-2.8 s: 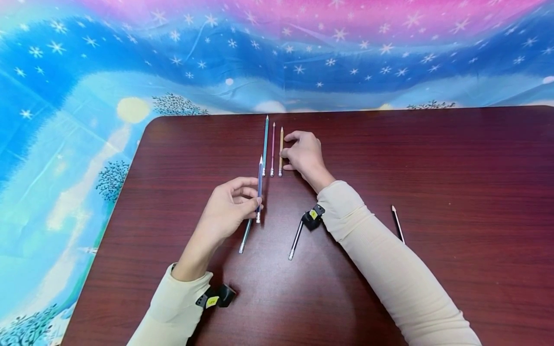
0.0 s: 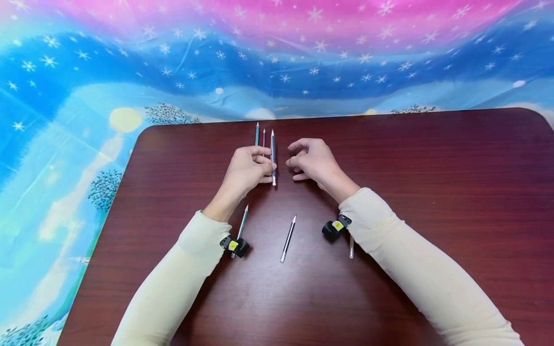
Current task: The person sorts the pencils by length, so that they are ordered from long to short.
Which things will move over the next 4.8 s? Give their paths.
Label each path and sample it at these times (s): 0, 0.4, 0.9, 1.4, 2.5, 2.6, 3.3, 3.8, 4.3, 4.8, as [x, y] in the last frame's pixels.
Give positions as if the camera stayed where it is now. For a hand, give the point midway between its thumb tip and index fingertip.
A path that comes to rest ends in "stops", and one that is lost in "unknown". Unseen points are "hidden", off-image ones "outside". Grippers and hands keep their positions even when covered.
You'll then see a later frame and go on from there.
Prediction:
dark blue pencil: [274, 158] [283, 156] [286, 157] [288, 158] [281, 157] stops
left hand: [276, 159] [284, 158] [290, 158] [290, 159] [284, 156] stops
right hand: [290, 156] [305, 158] [313, 162] [319, 164] [323, 166] stops

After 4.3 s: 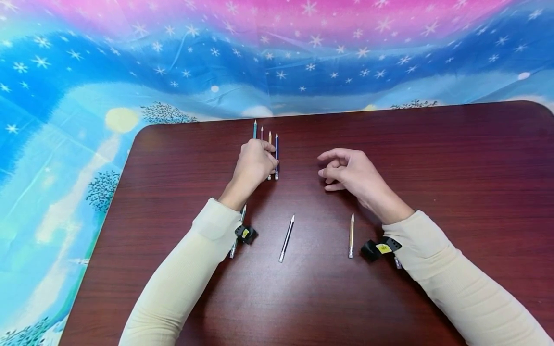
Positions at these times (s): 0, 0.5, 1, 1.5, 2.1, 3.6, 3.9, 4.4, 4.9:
black pencil: [397, 262] [397, 262] [397, 262] [397, 262] [397, 262] [397, 262] [397, 262] [397, 262] [389, 236]
left hand: [279, 155] [278, 155] [279, 157] [280, 156] [278, 156] [252, 209] [243, 217] [243, 225] [245, 228]
right hand: [323, 166] [323, 166] [323, 166] [321, 167] [321, 167] [379, 197] [388, 208] [395, 225] [389, 231]

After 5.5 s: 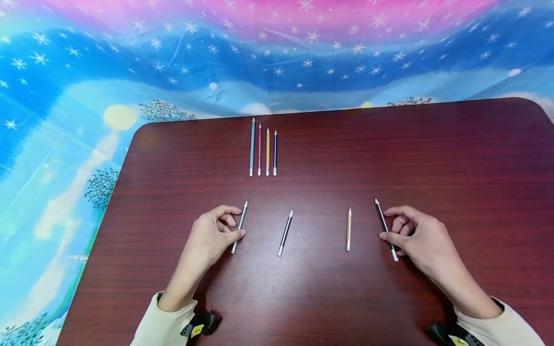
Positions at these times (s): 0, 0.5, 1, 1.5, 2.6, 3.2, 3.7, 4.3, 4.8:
black pencil: [386, 230] [386, 228] [383, 224] [369, 216] [332, 186] [309, 167] [296, 159] [286, 154] [283, 154]
short teal pencil: [239, 227] [237, 226] [237, 223] [239, 217] [238, 213] stops
left hand: [245, 224] [241, 224] [239, 222] [243, 215] [245, 214] stops
right hand: [386, 225] [390, 226] [390, 224] [377, 215] [342, 184] [318, 163] [303, 155] [292, 150] [288, 149]

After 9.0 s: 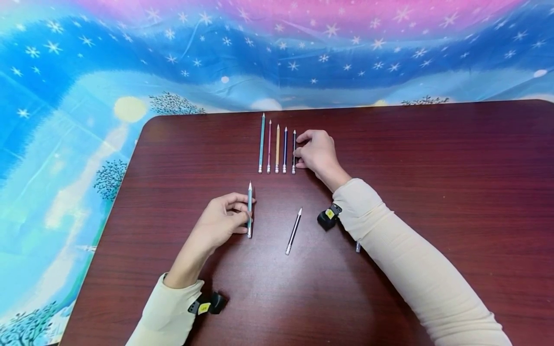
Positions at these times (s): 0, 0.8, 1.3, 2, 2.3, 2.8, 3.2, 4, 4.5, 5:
black pencil: [293, 152] [294, 151] [294, 151] [293, 151] [293, 151] [293, 151] [293, 151] [294, 132] stops
short teal pencil: [250, 210] [250, 210] [250, 210] [250, 209] [250, 209] [250, 209] [249, 209] [257, 195] [277, 175] [294, 158]
left hand: [254, 209] [254, 209] [253, 209] [254, 209] [254, 209] [254, 209] [254, 209] [260, 195] [280, 175] [297, 157]
right hand: [297, 146] [297, 145] [297, 146] [297, 145] [297, 146] [297, 145] [297, 145] [298, 147] [306, 150] [323, 155]

